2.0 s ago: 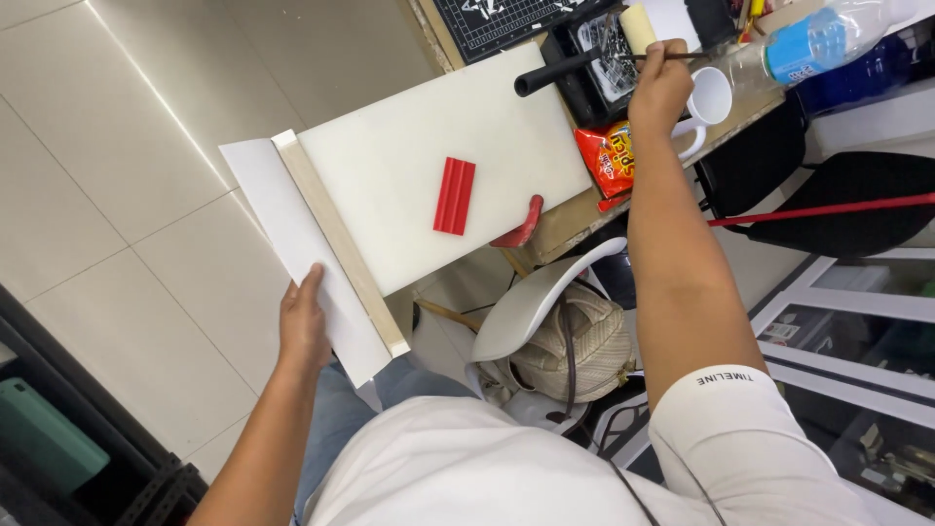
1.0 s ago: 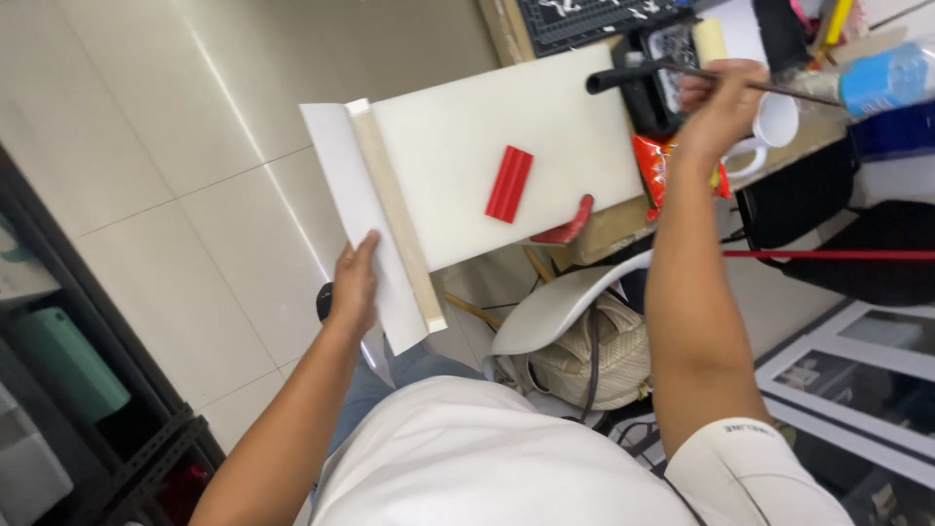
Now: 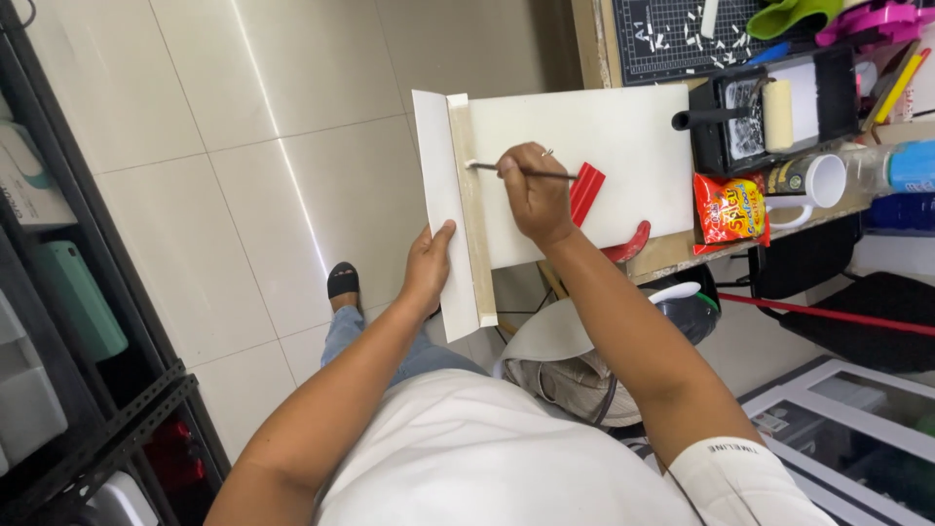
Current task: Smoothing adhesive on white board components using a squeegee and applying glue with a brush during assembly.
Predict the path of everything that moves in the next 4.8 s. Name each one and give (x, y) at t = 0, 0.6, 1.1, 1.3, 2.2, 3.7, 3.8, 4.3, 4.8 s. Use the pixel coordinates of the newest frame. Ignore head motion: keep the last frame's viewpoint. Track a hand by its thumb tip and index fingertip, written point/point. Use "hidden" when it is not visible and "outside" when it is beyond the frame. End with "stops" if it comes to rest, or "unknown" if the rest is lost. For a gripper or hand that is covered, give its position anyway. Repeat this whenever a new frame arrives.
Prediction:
thin dark glue brush: (523, 171) (493, 129) (520, 99) (527, 57) (526, 44) (503, 144) (520, 137) (522, 178) (535, 232)
right hand: (503, 150)/(497, 162) (478, 118)/(473, 126) (506, 87)/(498, 105) (520, 48)/(506, 69) (513, 33)/(503, 56) (490, 123)/(484, 131) (496, 116)/(489, 126) (503, 160)/(495, 172) (516, 214)/(504, 224)

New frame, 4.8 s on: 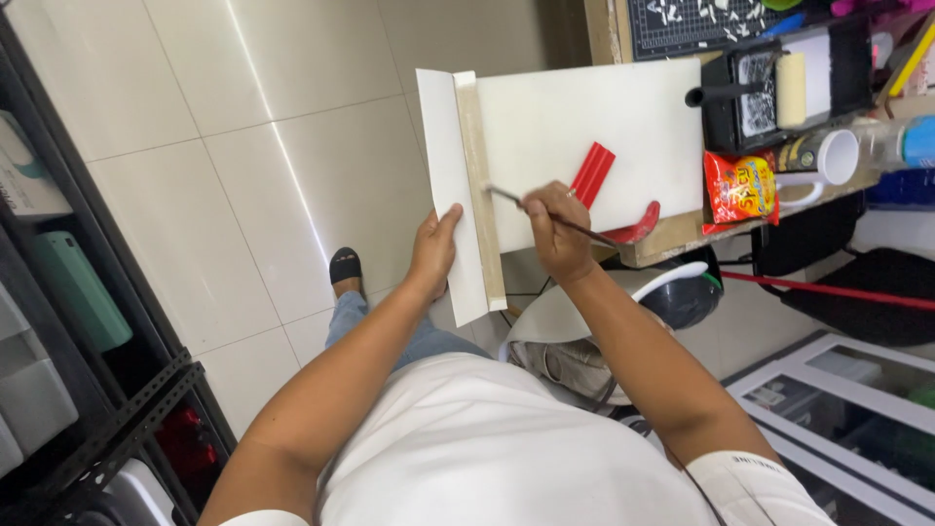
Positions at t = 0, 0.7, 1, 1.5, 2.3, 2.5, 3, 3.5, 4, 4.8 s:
thin dark glue brush: (551, 216) (557, 285) (556, 309) (542, 318) (494, 121) (499, 123) (501, 202) (518, 296) (529, 353) (539, 347)
right hand: (532, 199)/(519, 208) (543, 273)/(529, 278) (541, 302)/(529, 303) (520, 303)/(514, 305) (482, 113)/(475, 119) (482, 111)/(477, 117) (490, 200)/(489, 202) (511, 303)/(504, 296) (520, 358)/(514, 347) (530, 335)/(522, 331)

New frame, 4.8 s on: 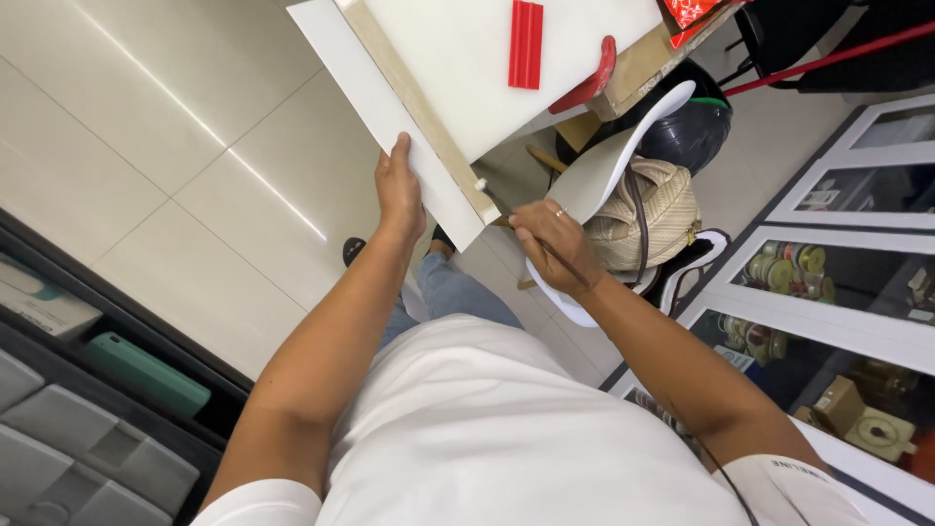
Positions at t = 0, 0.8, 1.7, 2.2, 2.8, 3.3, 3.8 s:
long board piece with white paper flap: (397, 120) (395, 116) (395, 116) (397, 120) (417, 85) (404, 56) (419, 93)
thin dark glue brush: (535, 235) (555, 157) (568, 184) outside hidden hidden hidden
red plastic squeegee: (526, 44) (526, 44) (526, 44) (526, 44) (526, 44) outside (372, 151)
left hand: (399, 129)/(404, 129) (401, 129)/(400, 127) (404, 126)/(399, 126) (409, 132)/(404, 124) (438, 132)/(386, 77) (395, 75)/(425, 43) (422, 94)/(431, 78)
right hand: (520, 227)/(512, 228) (552, 147)/(536, 162) (559, 175)/(547, 188) outside (565, 9)/(599, 2) outside (399, 100)/(389, 122)

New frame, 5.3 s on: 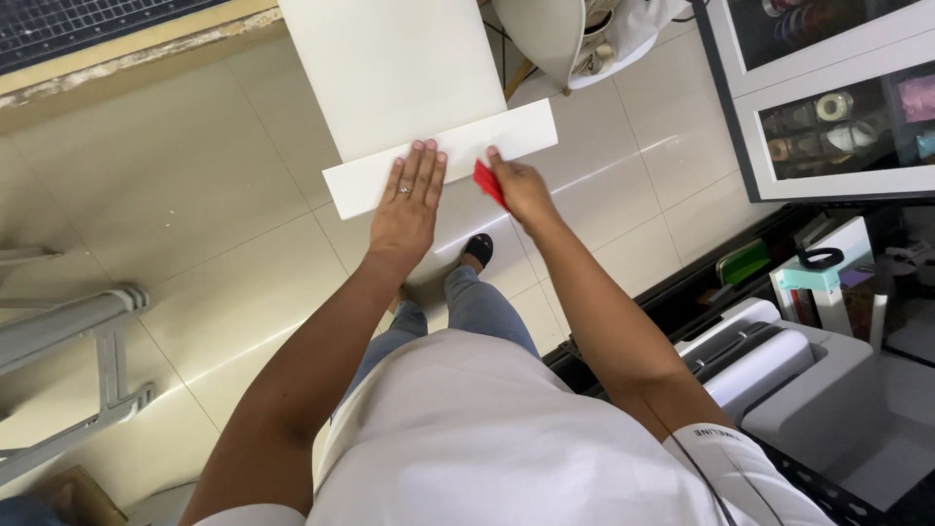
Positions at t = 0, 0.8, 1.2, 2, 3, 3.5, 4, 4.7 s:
red plastic squeegee: (491, 183) (500, 151) (512, 144) (451, 163) (550, 138) (532, 139) (418, 173) (372, 182)
left hand: (432, 204)/(442, 157) (427, 192)/(427, 140) (425, 192)/(428, 139) (432, 195)/(422, 137) (385, 208)/(300, 150) (408, 200)/(342, 172) stops
right hand: (486, 148)/(487, 173) (509, 165)/(512, 137) (516, 157)/(528, 139) (473, 176)/(480, 144) (527, 157)/(546, 132) (506, 165)/(523, 141) (418, 193)/(429, 155) (381, 185)/(377, 182)

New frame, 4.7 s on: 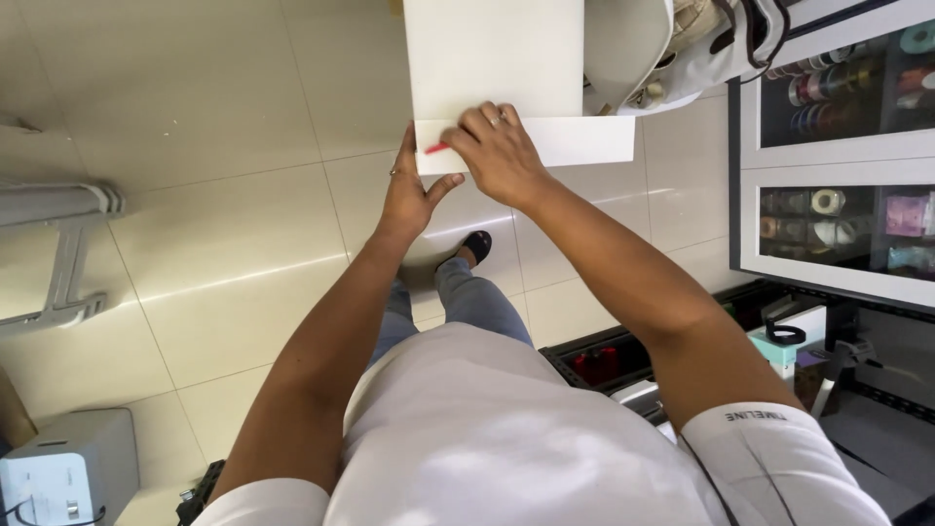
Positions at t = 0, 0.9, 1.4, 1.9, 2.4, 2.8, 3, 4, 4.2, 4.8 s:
long board piece with white paper flap: (526, 143) (526, 149) (532, 149) (528, 145) (524, 153) (520, 150) (518, 150) (469, 147) (466, 144) (471, 151)
red plastic squeegee: (440, 148) (425, 162) (440, 186) (524, 145) (457, 163) (470, 155) (495, 148) (604, 145) (517, 147) (588, 162)
left hand: (466, 176)/(411, 123) (466, 182)/(434, 130) (459, 184)/(430, 136) (459, 177)/(423, 133) (450, 179)/(422, 144) (443, 187)/(423, 153) (442, 186)/(420, 162) (394, 186)/(373, 161) (394, 186)/(369, 158) (542, 180)/(549, 153)
right hand: (453, 153)/(449, 149) (441, 175)/(434, 156) (451, 181)/(448, 171) (518, 166)/(527, 144) (474, 182)/(483, 148) (477, 183)/(486, 155) (506, 175)/(513, 143) (590, 170)/(607, 134) (541, 174)/(538, 137) (600, 164)/(592, 156)

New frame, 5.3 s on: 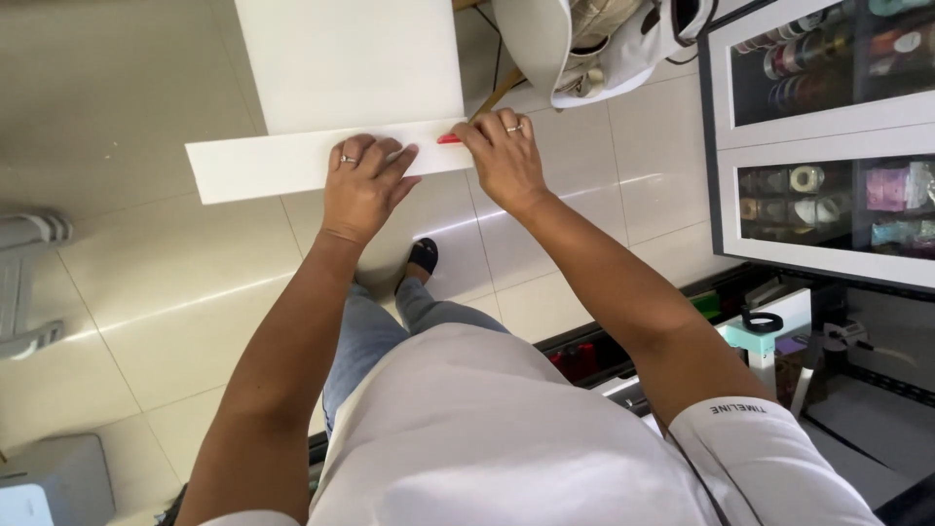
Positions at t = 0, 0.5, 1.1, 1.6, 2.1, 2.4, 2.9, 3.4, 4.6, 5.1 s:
long board piece with white paper flap: (332, 161) (324, 163) (328, 166) (325, 157) (323, 153) (319, 157) (319, 152) (324, 154) (382, 146) (395, 149)
red plastic squeegee: (451, 139) (450, 156) (468, 169) (469, 142) (451, 127) (424, 139) (335, 145) (454, 152) (394, 157) (286, 164)
left hand: (416, 173)/(412, 148) (412, 174)/(410, 152) (414, 174)/(410, 152) (414, 171)/(409, 150) (385, 175)/(371, 149) (372, 175)/(351, 151) (371, 173)/(311, 145) (430, 168)/(417, 148) (323, 191)/(279, 158) (317, 190)/(282, 159)
right hand: (465, 143)/(455, 134) (465, 157)/(453, 148) (477, 168)/(471, 156) (479, 149)/(474, 137) (469, 134)/(451, 117) (445, 139)/(426, 123) (364, 153)/(333, 127) (462, 163)/(461, 126) (387, 184)/(397, 160) (319, 187)/(322, 159)

